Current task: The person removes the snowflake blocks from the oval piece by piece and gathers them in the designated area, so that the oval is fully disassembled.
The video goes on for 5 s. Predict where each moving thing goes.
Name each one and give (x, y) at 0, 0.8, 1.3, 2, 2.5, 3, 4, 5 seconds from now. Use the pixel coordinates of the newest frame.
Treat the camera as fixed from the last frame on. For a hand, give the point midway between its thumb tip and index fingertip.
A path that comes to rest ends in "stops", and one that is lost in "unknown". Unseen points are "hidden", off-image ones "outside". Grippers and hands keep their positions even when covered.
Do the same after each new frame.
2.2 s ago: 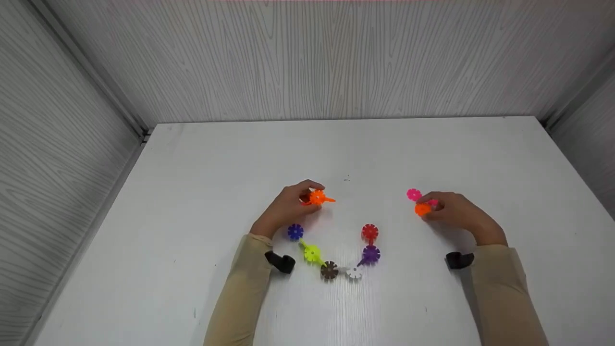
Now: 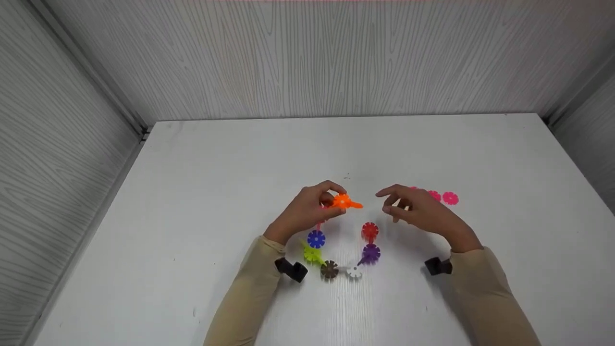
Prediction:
orange snowflake block: (355, 205) (361, 215) (363, 216) (367, 210) (366, 210) (364, 211) (361, 208) (363, 204)
pink and blue snowflake block chain: (318, 228) (325, 235) (326, 236) (333, 234) (329, 234) (324, 233) (322, 228) (324, 226)
left hand: (341, 199) (350, 209) (350, 210) (353, 205) (351, 206) (349, 206) (346, 202) (346, 198)
right hand: (376, 201) (357, 214) (358, 214) (362, 209) (360, 209) (357, 210) (352, 208) (353, 202)

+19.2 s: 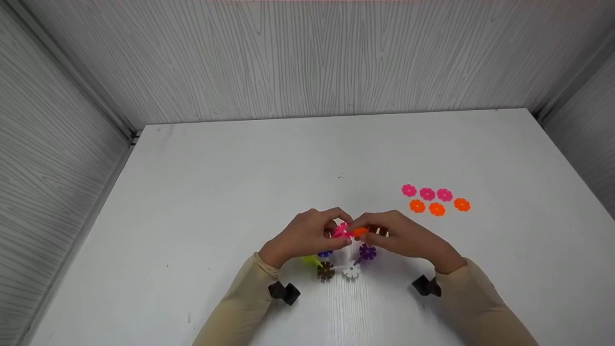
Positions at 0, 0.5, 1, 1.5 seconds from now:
orange snowflake block: (358, 232) (358, 229) (359, 230) (417, 188)
pink and blue snowflake block chain: (337, 235) (336, 233) (336, 233) (288, 202)
left hand: (347, 230) (345, 227) (343, 227) (298, 194)
right hand: (351, 230) (350, 231) (353, 229) (401, 187)

